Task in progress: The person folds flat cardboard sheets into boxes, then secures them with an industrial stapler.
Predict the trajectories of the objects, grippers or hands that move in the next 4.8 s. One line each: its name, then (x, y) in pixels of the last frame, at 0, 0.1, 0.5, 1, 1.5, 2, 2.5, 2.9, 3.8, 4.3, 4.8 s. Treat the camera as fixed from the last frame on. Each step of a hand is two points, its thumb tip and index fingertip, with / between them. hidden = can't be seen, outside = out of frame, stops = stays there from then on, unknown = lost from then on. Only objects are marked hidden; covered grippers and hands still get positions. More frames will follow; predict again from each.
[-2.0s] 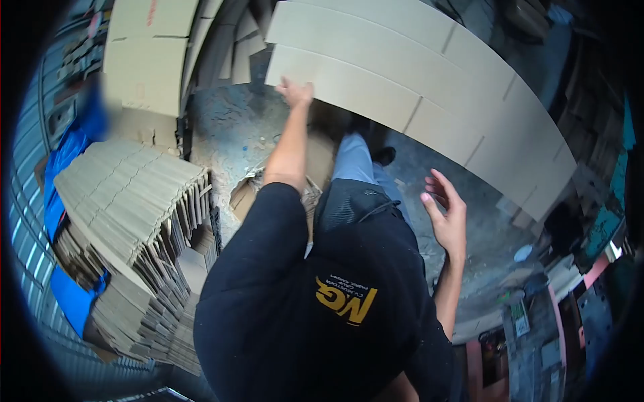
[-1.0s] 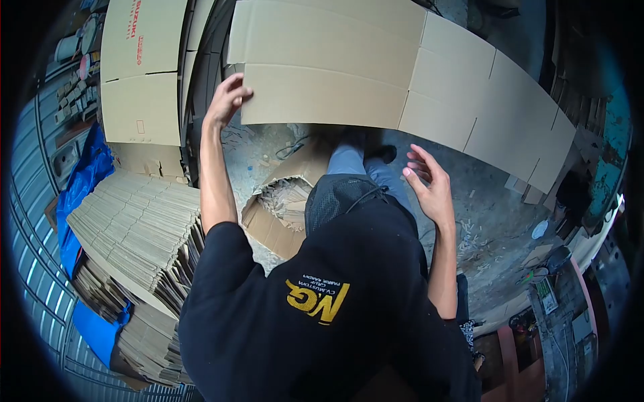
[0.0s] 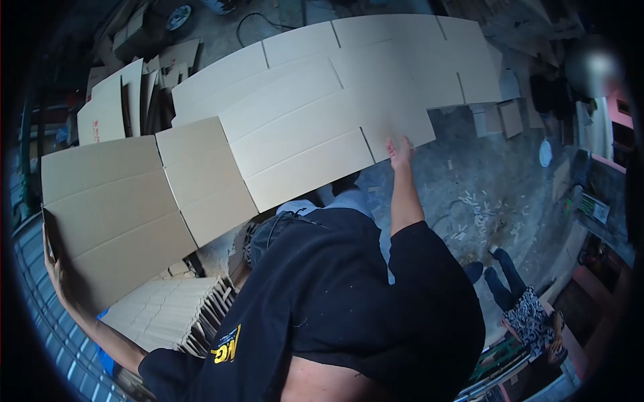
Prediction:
brown cardboard box blank with red print: (247, 166) (254, 176) (320, 152) (380, 116) (401, 91) (486, 102) (473, 107) (477, 122) (466, 118) (479, 100) (470, 70)
left hand: (57, 257)/(42, 242) (54, 270)/(37, 254) (74, 240)/(54, 223) (279, 100)/(246, 64) (297, 79)/(258, 52) (411, 66)/(357, 9) (383, 81)/(371, 29) (380, 96)/(370, 41) (374, 101)/(370, 44) (377, 84)/(369, 28) (370, 54)/(362, 4)
right hand: (404, 135)/(411, 146) (407, 135)/(401, 137) (458, 95)/(450, 93) (461, 104)/(492, 114) (444, 94)/(438, 87) (457, 157)/(467, 135) (434, 171)/(442, 144) (427, 175)/(440, 149) (412, 184)/(430, 160) (425, 170)/(443, 145) (406, 143)/(425, 120)

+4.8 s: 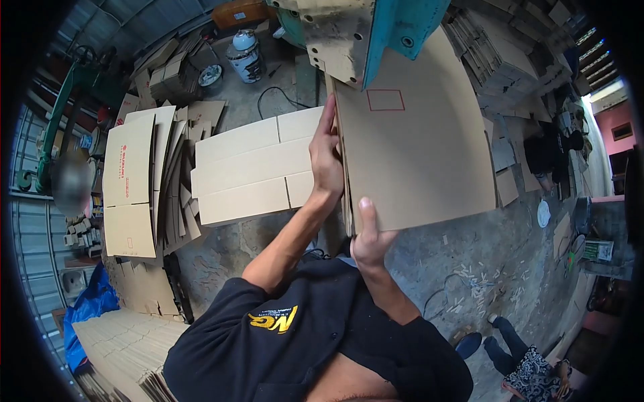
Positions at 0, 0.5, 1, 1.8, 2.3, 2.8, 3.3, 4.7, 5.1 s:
brown cardboard box blank with red print: (413, 141) (399, 119) (364, 129) (416, 228) (347, 214) (200, 192) (123, 185) (165, 182) (156, 160)
flattened stapled cardboard box: (129, 189) (129, 189) (129, 189) (129, 189) (129, 189) (129, 189) hidden (137, 230) (119, 218)
left hand: (335, 137)/(335, 98) (332, 89)/(350, 74) (323, 106)/(321, 84) (344, 264)/(343, 236) (284, 246)/(303, 221) (152, 231)/(151, 210) (110, 245)/(102, 249) (159, 219)/(163, 217) (143, 210)/(148, 206)
right hand: (363, 203)/(380, 185) (361, 147)/(374, 136) (370, 141)/(377, 125) (432, 322)/(446, 292) (324, 297)/(327, 277) (198, 315)/(187, 280) (195, 257)/(184, 226) (255, 219)/(259, 202) (227, 209)/(228, 192)

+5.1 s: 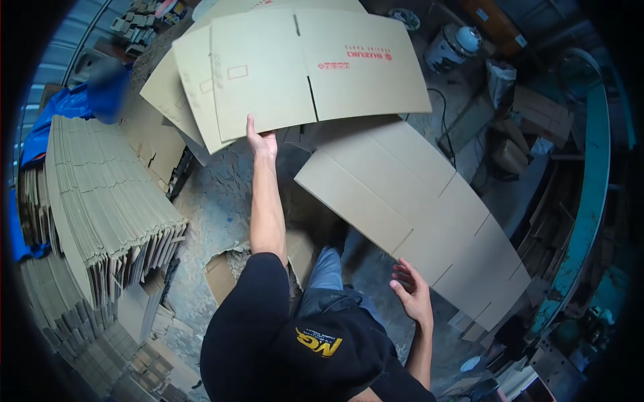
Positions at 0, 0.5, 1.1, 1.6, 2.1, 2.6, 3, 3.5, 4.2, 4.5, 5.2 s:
brown cardboard box blank with red print: (317, 70) (339, 49) (228, 28) stops
brown cardboard box blank with red print: (423, 216) (423, 216) (423, 216) (421, 215) (421, 219) (422, 225) (429, 234) (429, 254) (427, 284) (462, 266) (466, 269)
flattened stapled cardboard box: (199, 85) (196, 59) (172, 121) (172, 121) (172, 121) (172, 121) (172, 121) hidden hidden hidden hidden
left hand: (248, 115)/(255, 110) (233, 74)/(238, 70) (236, 117)/(243, 118) (310, 176)/(297, 163) (312, 176)/(300, 170) (307, 160)/(301, 167) (370, 156)/(362, 123) unknown
right hand: (392, 283)/(401, 259) (384, 285)/(394, 260) (378, 296)/(387, 275) (385, 304)/(395, 287) (382, 305)/(393, 289) (380, 323)/(392, 311) (382, 315)/(393, 301) (434, 315)/(434, 316) (496, 361)/(500, 346) (508, 365)/(513, 365) (442, 334)/(443, 325)

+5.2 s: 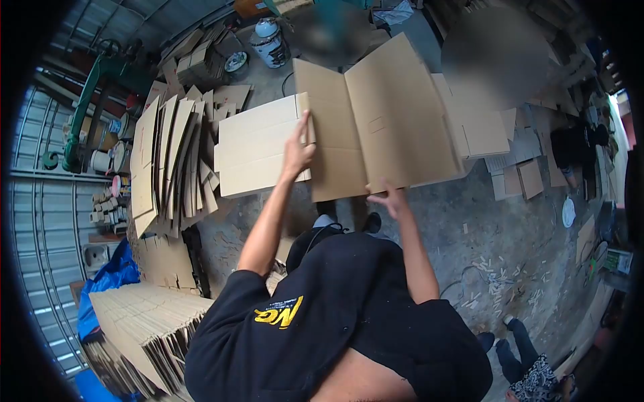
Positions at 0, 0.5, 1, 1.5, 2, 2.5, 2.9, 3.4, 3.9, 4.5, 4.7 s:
brown cardboard box blank with red print: (377, 126) (368, 113) (364, 127) (395, 115) (395, 117) (392, 122) (393, 125) (389, 149) (349, 170) (361, 169) (361, 168)
left hand: (307, 146)/(306, 109) (312, 129)/(311, 101) (290, 103)/(276, 74) (329, 91)/(319, 60) (322, 93)/(323, 65) (323, 102)/(323, 70) (322, 104)/(319, 71) (330, 105)/(322, 72) (342, 120)/(326, 77) (360, 125)/(352, 84) (359, 124)/(352, 85)
right hand: (381, 178)/(381, 174) (398, 148)/(399, 148) (430, 160)/(437, 156) (373, 176)/(389, 156) (360, 173)/(372, 160) (358, 173)/(370, 161) (353, 175)/(370, 160) (356, 174)/(372, 160) (399, 176)/(401, 158) (399, 184)/(414, 161) (400, 183)/(412, 163)

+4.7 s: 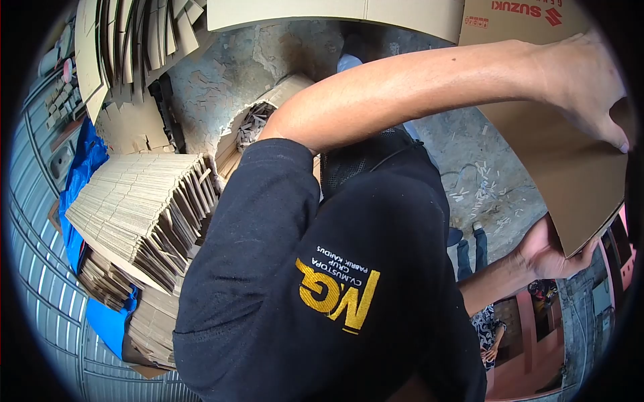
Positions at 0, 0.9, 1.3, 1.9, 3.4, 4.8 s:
brown cardboard box blank with red print: (558, 136) (627, 164) hidden hidden hidden hidden
right hand: (596, 243)/(602, 208) (580, 219)/(592, 198) (590, 234)/(600, 215) (595, 250)/(604, 230) (603, 209)/(608, 189) (605, 193)/(613, 177)

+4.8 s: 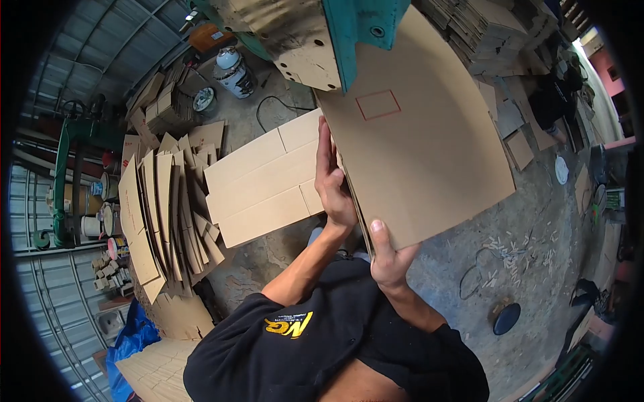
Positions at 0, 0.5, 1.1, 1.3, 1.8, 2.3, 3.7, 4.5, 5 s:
brown cardboard box blank with red print: (418, 141) (396, 112) (363, 119) (353, 138) (399, 220) (401, 281) (444, 283) (311, 250) (201, 248)
left hand: (340, 169)/(326, 120) (318, 107)/(320, 80) (318, 96)/(307, 70) (316, 126)/(304, 106) (323, 243)/(325, 234) (346, 289)/(356, 255) (395, 285)/(402, 275) (298, 326)/(298, 299) (201, 311)/(204, 297)
right hand: (376, 223)/(389, 202) (356, 155)/(364, 140) (361, 138)/(365, 125) (372, 158)/(375, 143) (434, 313)/(448, 286) (382, 345)/(405, 328) (516, 377)/(516, 359) (384, 247)/(381, 235) (229, 228)/(236, 225)

